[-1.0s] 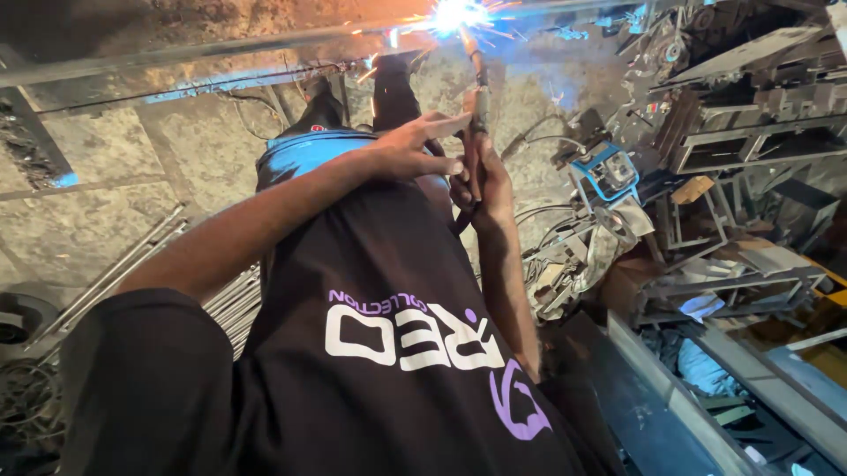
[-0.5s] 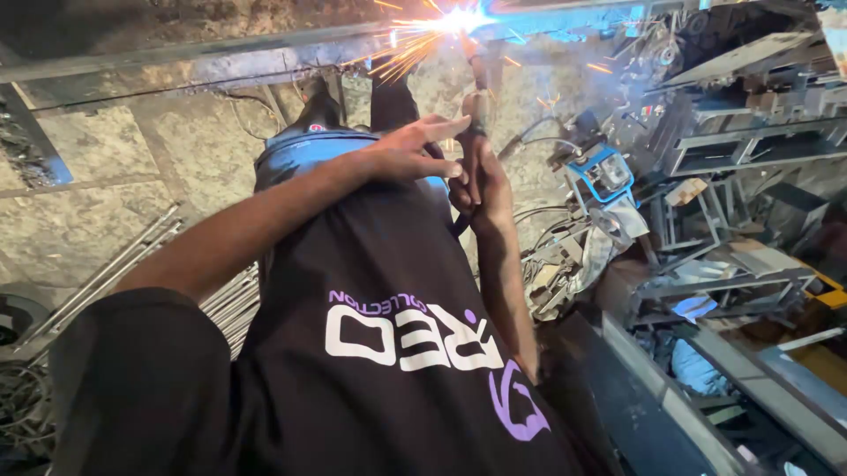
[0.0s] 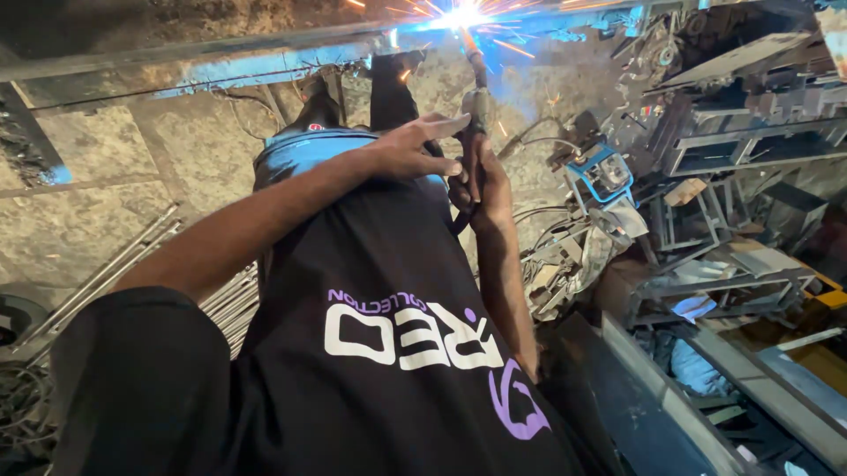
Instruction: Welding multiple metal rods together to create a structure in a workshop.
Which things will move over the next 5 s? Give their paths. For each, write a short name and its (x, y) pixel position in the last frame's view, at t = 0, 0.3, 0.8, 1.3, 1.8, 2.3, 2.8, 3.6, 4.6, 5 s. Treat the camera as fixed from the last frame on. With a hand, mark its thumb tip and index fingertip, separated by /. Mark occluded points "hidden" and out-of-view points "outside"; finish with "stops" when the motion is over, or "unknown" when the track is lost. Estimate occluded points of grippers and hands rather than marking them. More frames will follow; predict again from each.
right hand: (491, 143)/(467, 160) (494, 144)/(463, 149) (494, 141)/(467, 170) (494, 141)/(471, 152) (493, 141)/(466, 161) (493, 142)/(466, 151) (490, 138)/(460, 139) (488, 136)/(458, 138) (488, 140)/(462, 123) (491, 138)/(464, 123)

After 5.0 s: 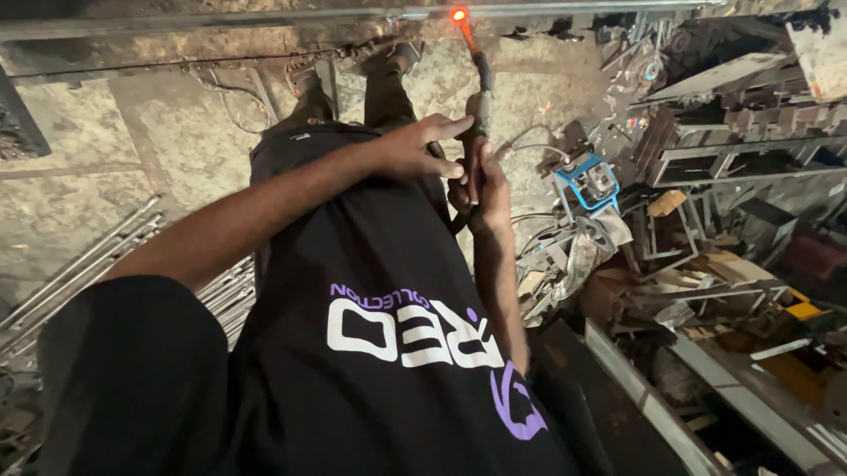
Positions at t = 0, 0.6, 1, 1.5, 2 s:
right hand: (491, 144)/(463, 127) (485, 140)/(464, 151) (489, 144)/(459, 153) (491, 156)/(465, 150) (483, 160)/(464, 149)

